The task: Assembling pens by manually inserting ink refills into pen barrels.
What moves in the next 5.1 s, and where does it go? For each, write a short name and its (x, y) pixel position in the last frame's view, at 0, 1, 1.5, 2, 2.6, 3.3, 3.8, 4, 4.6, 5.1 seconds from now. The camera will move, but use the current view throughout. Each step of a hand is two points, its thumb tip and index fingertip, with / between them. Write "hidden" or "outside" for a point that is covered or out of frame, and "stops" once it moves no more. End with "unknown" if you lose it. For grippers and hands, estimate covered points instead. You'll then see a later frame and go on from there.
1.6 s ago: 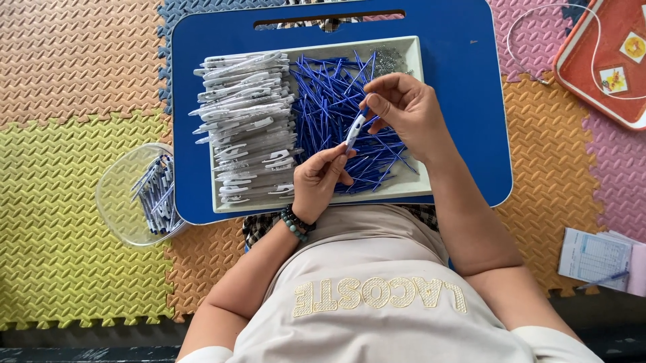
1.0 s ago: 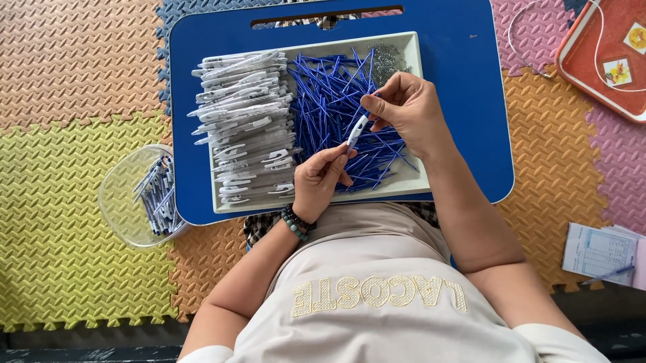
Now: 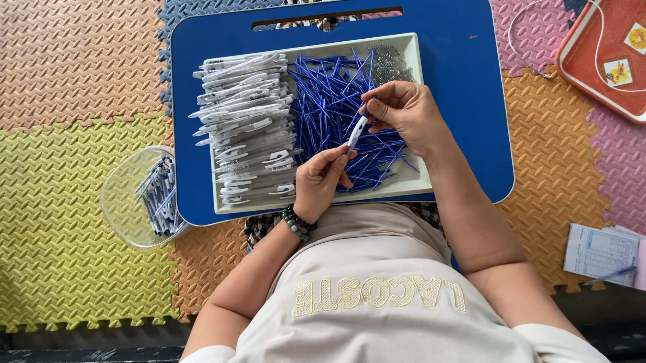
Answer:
white and clear pen barrel: (352, 140) (351, 140) (350, 141) (347, 141) (347, 141) (347, 141) (328, 137) (283, 138) hidden hidden
left hand: (342, 157)/(347, 145) (343, 162)/(346, 147) (343, 162)/(344, 146) (340, 157)/(344, 145) (342, 158)/(344, 146) (342, 159)/(343, 146) (324, 145)/(326, 116) (287, 138)/(281, 107) (130, 191)/(104, 179) (263, 157)/(262, 153)
right hand: (368, 100)/(368, 97) (383, 83)/(387, 86) (375, 95)/(375, 81) (365, 99)/(365, 96) (359, 104)/(364, 112) (360, 100)/(368, 113) (383, 95)/(377, 93) (386, 95)/(381, 93) (419, 103)/(421, 102) (405, 104)/(411, 106)

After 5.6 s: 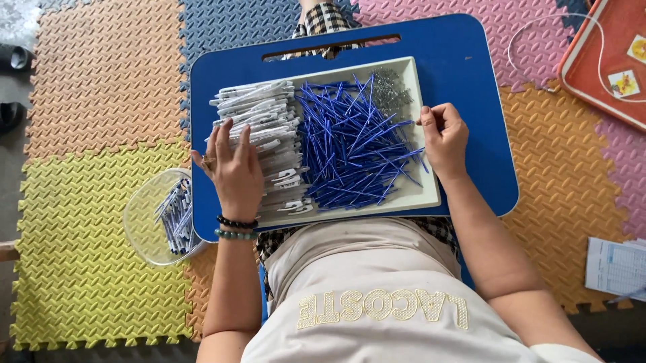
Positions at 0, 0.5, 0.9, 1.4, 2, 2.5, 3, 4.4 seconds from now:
white and clear pen barrel: hidden hidden (358, 143) (380, 184) (361, 186) hidden hidden (353, 183)
left hand: (251, 143)/(250, 126) (240, 134)/(239, 127) (340, 161)/(347, 139) (356, 189)/(375, 174) (361, 189)/(345, 168) (355, 199)/(351, 185) (355, 199)/(350, 182) (355, 189)/(355, 170)
right hand: (426, 106)/(423, 123) (424, 107)/(423, 121) (423, 104)/(423, 118) (422, 102)/(421, 118) (416, 108)/(423, 118) (347, 196)/(352, 195) (347, 198)/(351, 196) (358, 183)/(356, 174)

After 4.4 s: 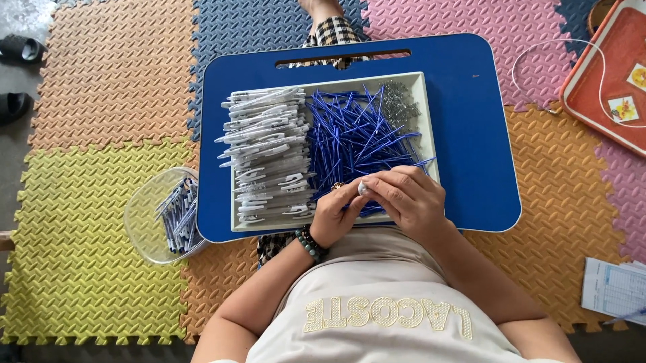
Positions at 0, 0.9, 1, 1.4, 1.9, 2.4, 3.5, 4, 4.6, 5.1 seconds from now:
white and clear pen barrel: (363, 190) (359, 178) (363, 180) (367, 185) (359, 182) (346, 174) (362, 180) (362, 177) (360, 169) (361, 168)
blue ink refill: hidden (408, 153) (416, 142) (400, 149) hidden hidden hidden hidden hidden hidden
blue pen plunger: hidden hidden hidden hidden hidden hidden (388, 140) (378, 142) (375, 133) (372, 144)
left hand: (364, 197)/(365, 178) (357, 192)/(355, 168) (360, 193)/(360, 171) (363, 195)/(366, 176) (356, 192)/(356, 170) (348, 190)/(340, 166) (358, 192)/(358, 170) (358, 192)/(359, 170) (353, 189)/(355, 168) (352, 187)/(354, 166)
right hand: (369, 189)/(368, 180) (394, 156)/(395, 153) (417, 143)/(434, 121) (399, 152)/(431, 121) (398, 144)/(396, 141) (364, 177)/(368, 167) (383, 154)/(396, 119) (376, 156)/(380, 125) (376, 139)/(376, 120) (374, 138)/(374, 132)

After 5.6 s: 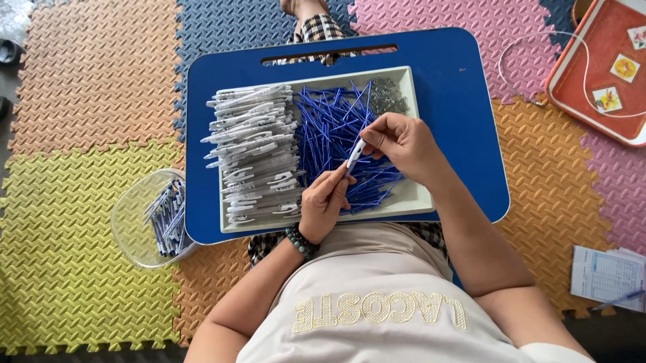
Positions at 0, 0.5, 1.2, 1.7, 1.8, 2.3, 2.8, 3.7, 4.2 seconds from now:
white and clear pen barrel: (351, 161) (351, 162) (332, 173) (334, 175) (334, 173) (315, 166) (238, 156) hidden hidden
left hand: (342, 181)/(345, 159) (342, 182)/(344, 161) (337, 179)/(312, 150) (335, 181)/(334, 157) (335, 179)/(326, 151) (311, 166)/(274, 131) (246, 162)/(191, 133) (243, 148)/(240, 134) (245, 147)/(242, 141)
right hand: (366, 133)/(364, 137) (364, 136)/(362, 141) (409, 127)/(411, 128) (409, 140)/(410, 140) (403, 156)/(404, 144) (405, 153)/(403, 147) (408, 153)/(405, 150) (419, 147)/(414, 134) (417, 147)/(410, 140)

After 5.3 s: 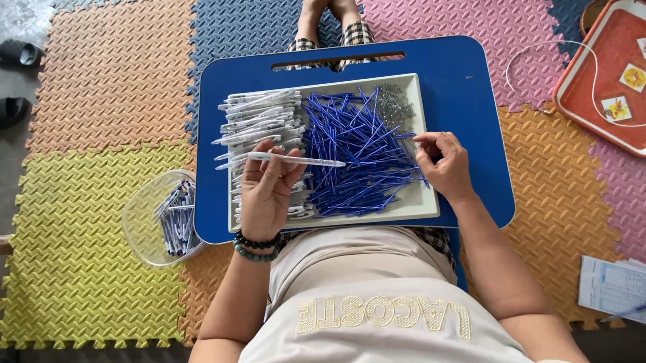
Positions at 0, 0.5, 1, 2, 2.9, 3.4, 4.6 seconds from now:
white and clear pen barrel: (295, 159) (332, 172) (352, 178) (339, 175) (354, 178) (355, 179) (346, 177)
blue ink refill: hidden hidden hidden hidden (399, 128) (377, 137) hidden
left hand: (273, 159)/(268, 142) (331, 174)/(321, 146) (347, 190)/(351, 169) (334, 180)/(339, 163) (349, 188)/(354, 172) (350, 189)/(355, 172) (345, 184)/(344, 165)
right hand: (421, 151)/(416, 142) (420, 150)/(416, 139) (357, 161)/(362, 148) (398, 176)/(396, 175) (385, 145)/(390, 137) (367, 158)/(370, 147) (372, 161)/(366, 140)

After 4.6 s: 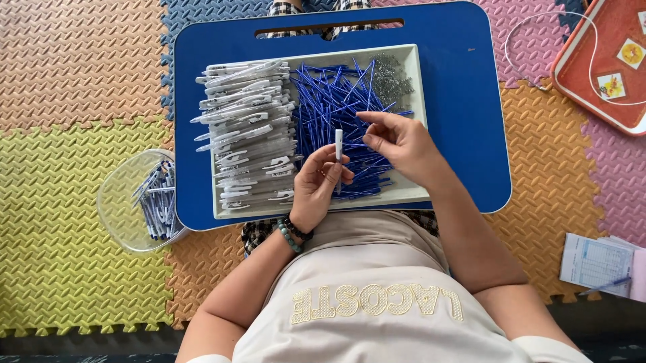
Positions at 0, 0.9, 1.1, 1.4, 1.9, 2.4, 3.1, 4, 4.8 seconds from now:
white and clear pen barrel: (338, 157) (347, 161) (348, 161) (347, 161) (346, 161) (346, 161) (336, 158) (176, 169) hidden
left hand: (336, 165)/(336, 144) (344, 171)/(346, 150) (343, 172)/(346, 151) (342, 171)/(346, 151) (338, 169)/(344, 150) (339, 170)/(344, 151) (331, 162)/(334, 141) (156, 168)/(157, 147) (179, 149)/(172, 135)
right hand: (366, 140)/(360, 117) (363, 118)/(364, 94) (360, 111)/(356, 102) (362, 109)/(359, 104) (357, 119)/(353, 117) (354, 129)/(353, 127) (364, 119)/(360, 104) (418, 119)/(418, 118) (422, 117)/(423, 118)

